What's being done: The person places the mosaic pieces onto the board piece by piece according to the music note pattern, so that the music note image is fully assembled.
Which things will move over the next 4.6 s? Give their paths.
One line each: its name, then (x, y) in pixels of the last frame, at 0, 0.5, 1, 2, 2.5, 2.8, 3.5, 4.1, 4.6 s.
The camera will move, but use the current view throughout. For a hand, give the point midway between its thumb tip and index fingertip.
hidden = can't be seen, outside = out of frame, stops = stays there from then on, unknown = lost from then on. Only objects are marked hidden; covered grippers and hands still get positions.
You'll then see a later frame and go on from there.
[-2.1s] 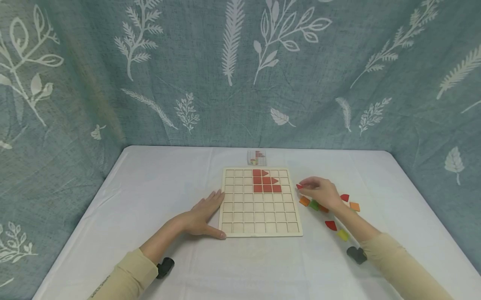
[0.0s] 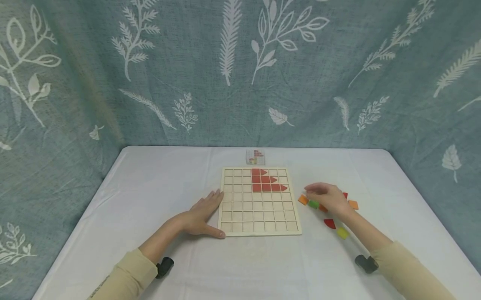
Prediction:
orange square tile: (303, 200) (304, 199) (300, 196) (262, 197) (258, 196) stops
right hand: (294, 191) (292, 197) (288, 194) (250, 196) (249, 195) (251, 193) (293, 193) (302, 202) (300, 199)

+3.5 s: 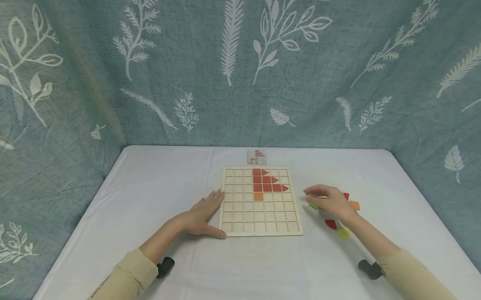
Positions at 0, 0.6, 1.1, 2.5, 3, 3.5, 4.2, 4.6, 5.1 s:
light green square tile: (314, 206) (314, 203) (312, 202) (261, 206) stops
right hand: (294, 194) (303, 203) (301, 200) (252, 205) (251, 205) (261, 200) (301, 199) (313, 203) (311, 204)

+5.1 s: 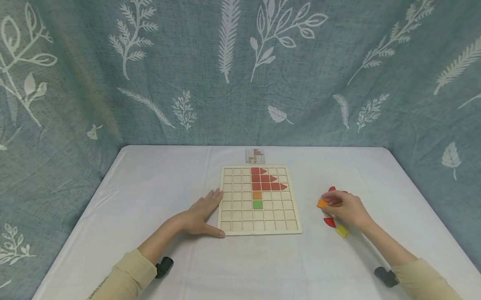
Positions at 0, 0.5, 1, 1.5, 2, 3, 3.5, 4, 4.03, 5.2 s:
orange square tile: (322, 203) (303, 204) (275, 212) (260, 214) stops
red quarter-circle tile: (329, 222) (329, 222) (329, 222) (329, 222) (329, 222) (329, 222) (323, 220) (323, 220) (323, 220) (261, 226)
right hand: (310, 202) (292, 203) (264, 211) (250, 212) (251, 211) (315, 213) (310, 217) (311, 218) (310, 218) (249, 224)

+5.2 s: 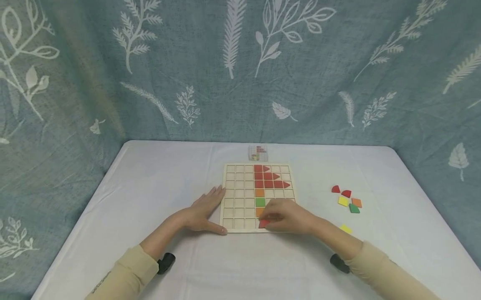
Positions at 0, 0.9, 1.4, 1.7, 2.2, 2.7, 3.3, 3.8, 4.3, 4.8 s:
yellow square tile: (343, 201) (343, 201) (343, 201) (343, 201) (343, 201) (342, 202) (314, 196) (270, 202) (251, 211) (250, 212)
right hand: (251, 222) (254, 218) (283, 204) (313, 198) (331, 200) (330, 200) (303, 195) (261, 201) (242, 211) (241, 211)

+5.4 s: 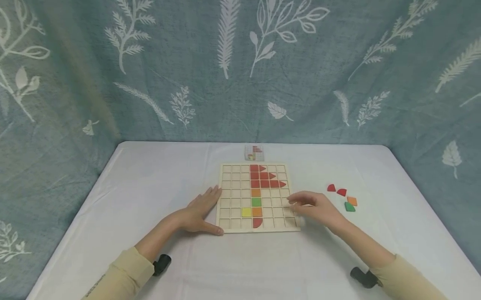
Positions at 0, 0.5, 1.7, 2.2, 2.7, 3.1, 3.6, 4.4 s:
yellow square tile: (341, 229) (341, 229) (326, 221) (293, 215) (254, 222) (246, 223) stops
right hand: (278, 202) (320, 215) (312, 219) (283, 215) (247, 222) (238, 223) (262, 209) (340, 199)

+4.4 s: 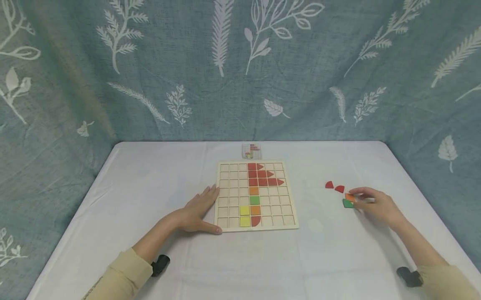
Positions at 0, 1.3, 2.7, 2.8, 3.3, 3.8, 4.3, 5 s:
orange square tile: (350, 197) (277, 194) (234, 212) stops
dark green quarter-circle tile: (347, 203) (347, 203) (347, 203) (347, 203) (343, 200) (339, 198) (331, 196) (266, 206)
right hand: (338, 196) (267, 194) (252, 203) (263, 202) (327, 203) (328, 199) (318, 194) (257, 206)

